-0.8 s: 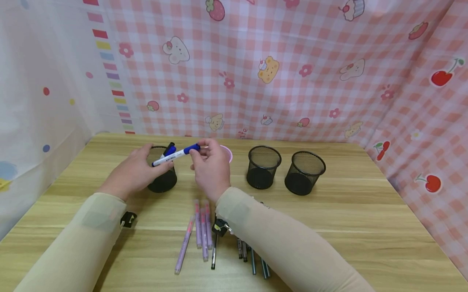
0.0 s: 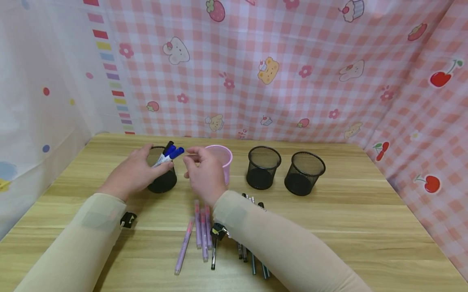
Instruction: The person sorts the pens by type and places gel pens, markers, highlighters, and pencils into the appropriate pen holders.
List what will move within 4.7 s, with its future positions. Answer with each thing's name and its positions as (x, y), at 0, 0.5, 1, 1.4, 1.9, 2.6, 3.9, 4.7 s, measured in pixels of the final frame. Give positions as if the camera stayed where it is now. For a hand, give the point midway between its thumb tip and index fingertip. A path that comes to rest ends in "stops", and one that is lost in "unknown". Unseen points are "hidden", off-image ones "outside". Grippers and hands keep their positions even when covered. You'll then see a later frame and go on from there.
white marker with black cap: (261, 205) (261, 205) (261, 205) (261, 205) (261, 205) (261, 205) (272, 232) (273, 232)
right hand: (187, 153) (182, 152) (179, 154) (187, 153) (214, 167) (254, 193) (258, 209) (258, 210)

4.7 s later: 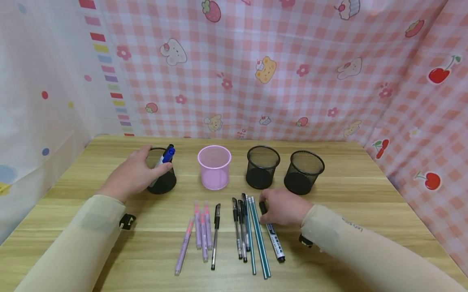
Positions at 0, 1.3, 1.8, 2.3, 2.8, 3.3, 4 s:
white marker with black cap: (272, 232) (272, 229) (271, 225) (269, 217) (263, 208) (255, 197) (239, 177)
right hand: (258, 210) (257, 205) (257, 201) (256, 192) (255, 183) (253, 172) (247, 158)

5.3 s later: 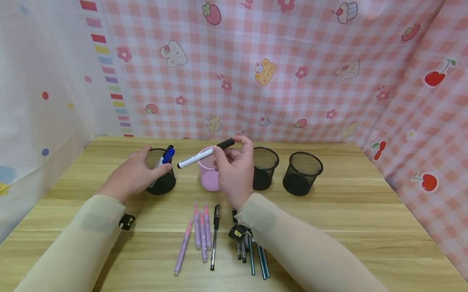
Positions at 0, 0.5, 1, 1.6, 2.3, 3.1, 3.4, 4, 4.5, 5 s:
white marker with black cap: (205, 153) (193, 151) (187, 151) (176, 155) (167, 160) (162, 169) stops
right hand: (223, 143) (209, 141) (202, 140) (192, 144) (182, 150) (176, 153) (175, 153) (179, 156) (202, 170) (244, 181)

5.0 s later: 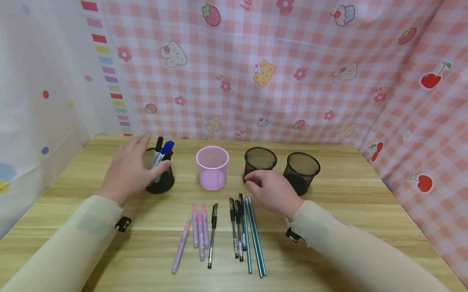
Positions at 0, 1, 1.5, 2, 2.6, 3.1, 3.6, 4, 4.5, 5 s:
teal striped pencil: (257, 237) (257, 237) (257, 237) (257, 237) (261, 237) (266, 235) stops
left hand: (164, 148) (215, 155) stops
right hand: (242, 181) (250, 195) (248, 199) (247, 202) (248, 203) (248, 204) (248, 203) (250, 205) (250, 205) (249, 199)

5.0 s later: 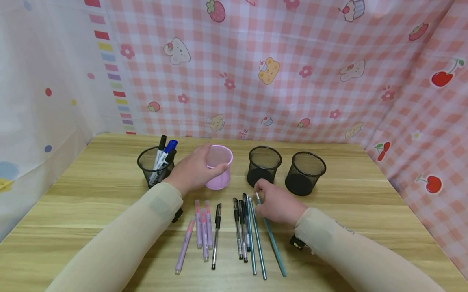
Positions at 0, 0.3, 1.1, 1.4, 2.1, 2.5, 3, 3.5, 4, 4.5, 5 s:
teal striped pencil: (271, 234) (267, 226) (256, 201) (255, 190) (257, 165) (260, 154) (260, 148) (251, 151) (240, 156) (228, 158) (223, 162)
right hand: (253, 199) (254, 190) (260, 167) (265, 159) (280, 145) (285, 141) (283, 138) (273, 142) (263, 146) (252, 151) (245, 150)

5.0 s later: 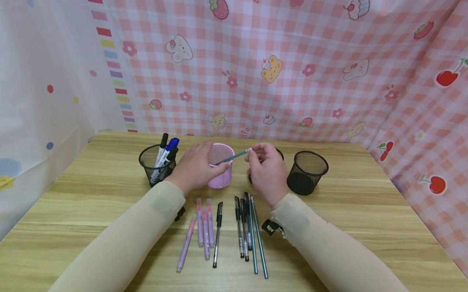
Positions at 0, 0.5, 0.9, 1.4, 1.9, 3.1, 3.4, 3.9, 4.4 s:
teal striped pencil: (259, 237) (259, 237) (259, 237) (259, 237) (259, 237) (266, 237) (266, 237) stops
right hand: (248, 149) (247, 150) (245, 165) (248, 197) (248, 203) stops

